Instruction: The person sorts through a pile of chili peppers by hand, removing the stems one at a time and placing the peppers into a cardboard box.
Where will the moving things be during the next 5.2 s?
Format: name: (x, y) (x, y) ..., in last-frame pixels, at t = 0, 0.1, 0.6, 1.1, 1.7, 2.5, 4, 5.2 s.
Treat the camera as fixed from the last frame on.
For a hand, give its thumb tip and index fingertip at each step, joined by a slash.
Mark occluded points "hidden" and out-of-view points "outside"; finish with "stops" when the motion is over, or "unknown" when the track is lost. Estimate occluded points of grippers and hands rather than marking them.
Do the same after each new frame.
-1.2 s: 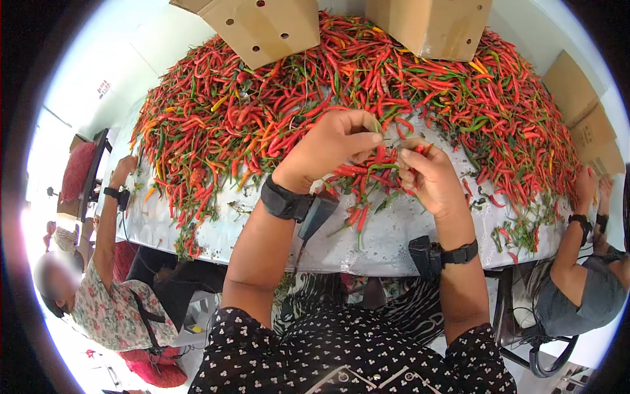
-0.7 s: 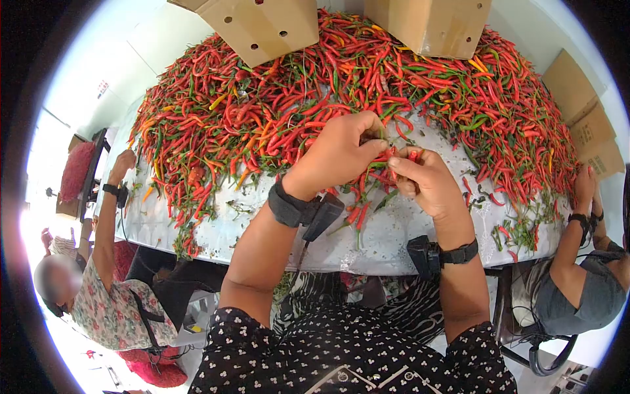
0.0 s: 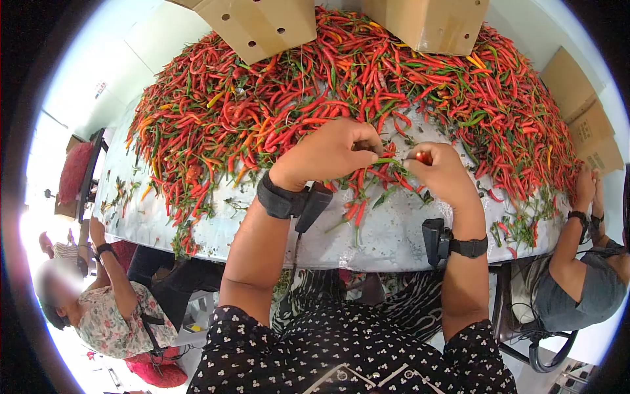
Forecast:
bunch of red chili peppers: (420, 156) (418, 166) (417, 162) (424, 148) (434, 150) (435, 172) (430, 156) (421, 158)
curved red chili pepper: hidden hidden hidden (401, 134) (401, 145) (393, 154) hidden hidden
left hand: (373, 158)/(376, 152) (374, 160)/(376, 155) (377, 161)/(379, 156) (391, 162)/(387, 158) (388, 169)/(386, 164) (379, 142)/(377, 145) (367, 156)/(366, 152) (385, 136)/(384, 146)
right hand: (407, 162)/(409, 164) (406, 175)/(413, 172) (405, 176)/(408, 174) (406, 150)/(397, 143) (406, 145)/(404, 139) (396, 161)/(400, 152) (411, 141)/(410, 146) (393, 161)/(388, 155)

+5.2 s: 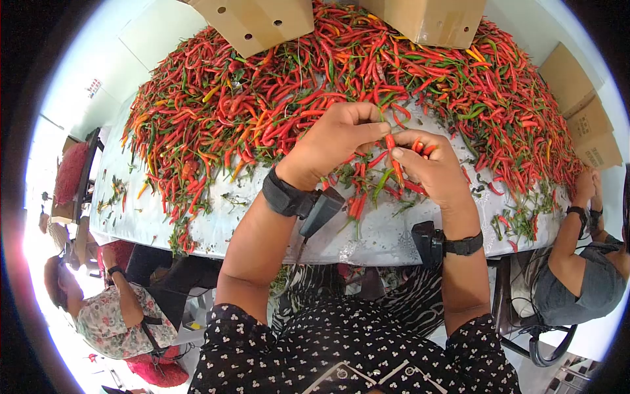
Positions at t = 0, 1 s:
bunch of red chili peppers: (422, 150) (459, 147)
left hand: (386, 127)/(385, 138) (397, 170)/(395, 157)
right hand: (394, 152)/(388, 147) (463, 116)/(458, 120)

